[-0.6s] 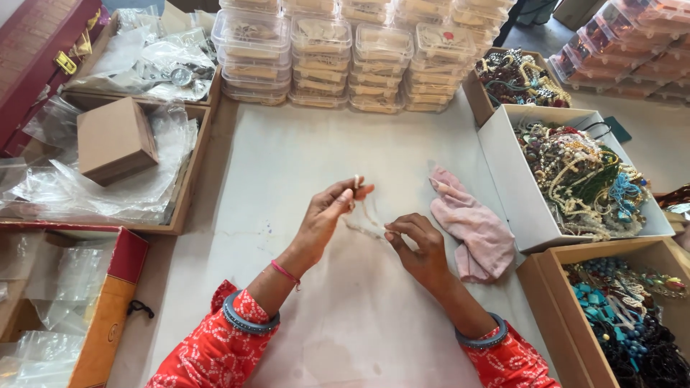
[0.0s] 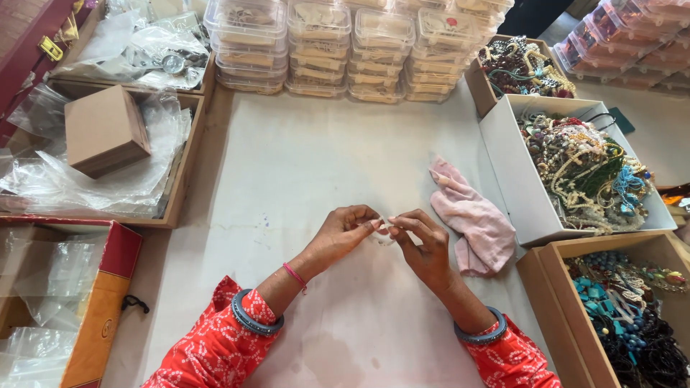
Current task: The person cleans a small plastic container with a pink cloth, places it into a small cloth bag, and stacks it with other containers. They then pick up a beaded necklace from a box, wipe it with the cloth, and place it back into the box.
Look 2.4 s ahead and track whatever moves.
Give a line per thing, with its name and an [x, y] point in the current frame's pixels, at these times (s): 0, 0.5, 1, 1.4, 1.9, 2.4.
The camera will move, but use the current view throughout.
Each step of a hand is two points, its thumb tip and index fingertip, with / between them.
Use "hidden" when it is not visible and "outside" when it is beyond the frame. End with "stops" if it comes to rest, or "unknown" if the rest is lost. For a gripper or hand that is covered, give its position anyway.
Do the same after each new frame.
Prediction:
white beaded necklace: [384, 232] [392, 229] [375, 203] [378, 221] [383, 227] [370, 209]
left hand: [378, 220]/[382, 224] [382, 228]/[383, 241] [359, 201]/[376, 183] [378, 229]/[380, 208] [380, 228]/[381, 230] [356, 203]/[368, 196]
right hand: [391, 229]/[390, 220] [401, 217]/[401, 208] [384, 231]/[386, 221] [388, 230]/[387, 218] [389, 225]/[393, 210] [388, 228]/[385, 216]

